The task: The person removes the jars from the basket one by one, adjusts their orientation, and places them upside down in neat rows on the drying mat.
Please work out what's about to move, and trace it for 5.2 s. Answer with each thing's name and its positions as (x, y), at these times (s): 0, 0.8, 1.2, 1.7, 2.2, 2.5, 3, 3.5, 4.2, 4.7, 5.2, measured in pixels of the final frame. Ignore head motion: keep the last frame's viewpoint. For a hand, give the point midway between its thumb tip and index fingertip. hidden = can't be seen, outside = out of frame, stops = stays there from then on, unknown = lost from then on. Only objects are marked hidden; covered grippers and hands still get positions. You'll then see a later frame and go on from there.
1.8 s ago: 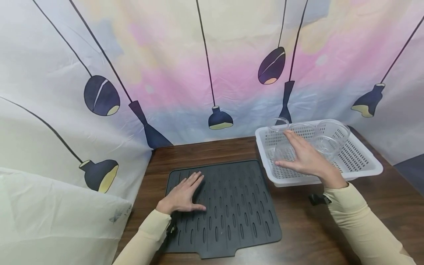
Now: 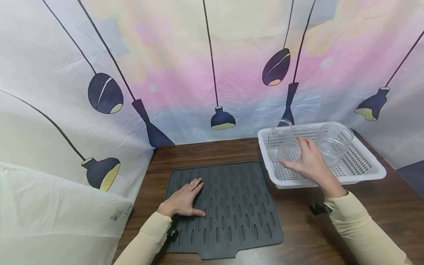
clear plastic jar: (288, 157) (288, 157) (288, 157) (288, 157) (289, 157) (289, 157) (289, 156) (289, 153) (288, 149) (284, 146) (279, 142)
right hand: (285, 149) (289, 152) (290, 153) (290, 154) (290, 157) (290, 157) (289, 157) (289, 154) (288, 150) (282, 147) (277, 144)

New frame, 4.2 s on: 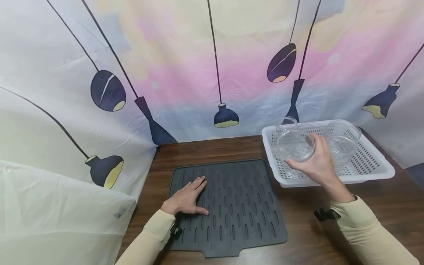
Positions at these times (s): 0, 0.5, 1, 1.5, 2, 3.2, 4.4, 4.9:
clear plastic jar: (293, 147) (289, 145) (284, 140) (275, 139) (266, 141) (254, 148) (247, 153) (246, 153)
right hand: (293, 148) (287, 146) (282, 142) (271, 141) (263, 143) (252, 150) (246, 154) (245, 156)

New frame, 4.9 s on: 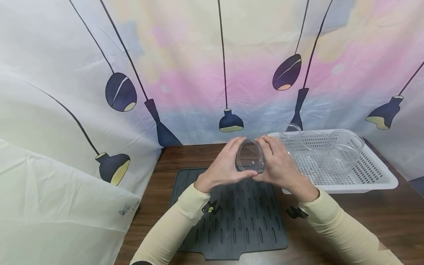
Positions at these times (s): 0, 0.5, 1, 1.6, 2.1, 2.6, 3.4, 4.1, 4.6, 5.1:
clear plastic jar: (250, 156) (250, 156) (251, 156) (258, 153) (260, 154) (261, 153) (262, 152) stops
left hand: (247, 155) (246, 155) (244, 154) (239, 152) (239, 152) (238, 152) (237, 152) (236, 152) (229, 154) (221, 162)
right hand: (249, 159) (248, 158) (249, 158) (265, 151) (276, 145) (279, 143) (280, 144) (279, 145) (282, 141) (281, 140)

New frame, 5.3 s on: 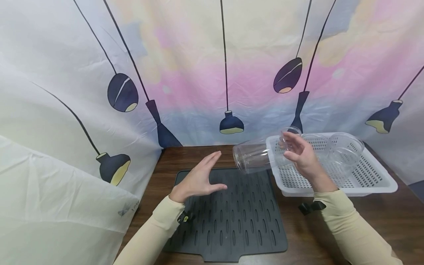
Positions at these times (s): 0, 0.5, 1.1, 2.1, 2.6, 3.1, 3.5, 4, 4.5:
clear plastic jar: (263, 154) (261, 155) (260, 155) (256, 159) (255, 163) (254, 164) stops
left hand: (219, 169) (212, 178) (209, 189) (205, 201) (206, 205) unknown
right hand: (277, 143) (273, 144) (265, 144) (255, 148) (251, 150) (248, 151) stops

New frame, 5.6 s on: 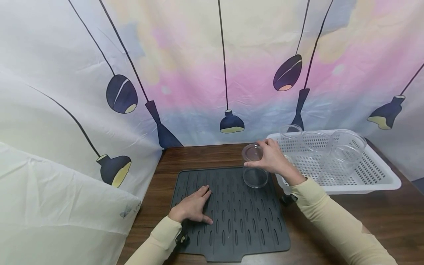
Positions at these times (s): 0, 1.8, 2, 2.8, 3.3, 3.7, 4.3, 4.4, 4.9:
right hand: (246, 154) (273, 141) (282, 139) (306, 137) (323, 137) (334, 141) (341, 144) (341, 145) (345, 151)

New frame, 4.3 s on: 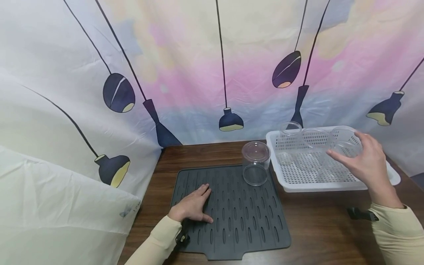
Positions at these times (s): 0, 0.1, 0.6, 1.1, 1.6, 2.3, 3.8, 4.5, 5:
clear plastic jar: (340, 158) (340, 158) (340, 158) (340, 158) (340, 158) (340, 158) (339, 152) (331, 149) (324, 146)
right hand: (340, 141) (341, 142) (345, 148) (345, 153) (342, 159) (340, 160) (336, 150) (326, 149) (320, 148)

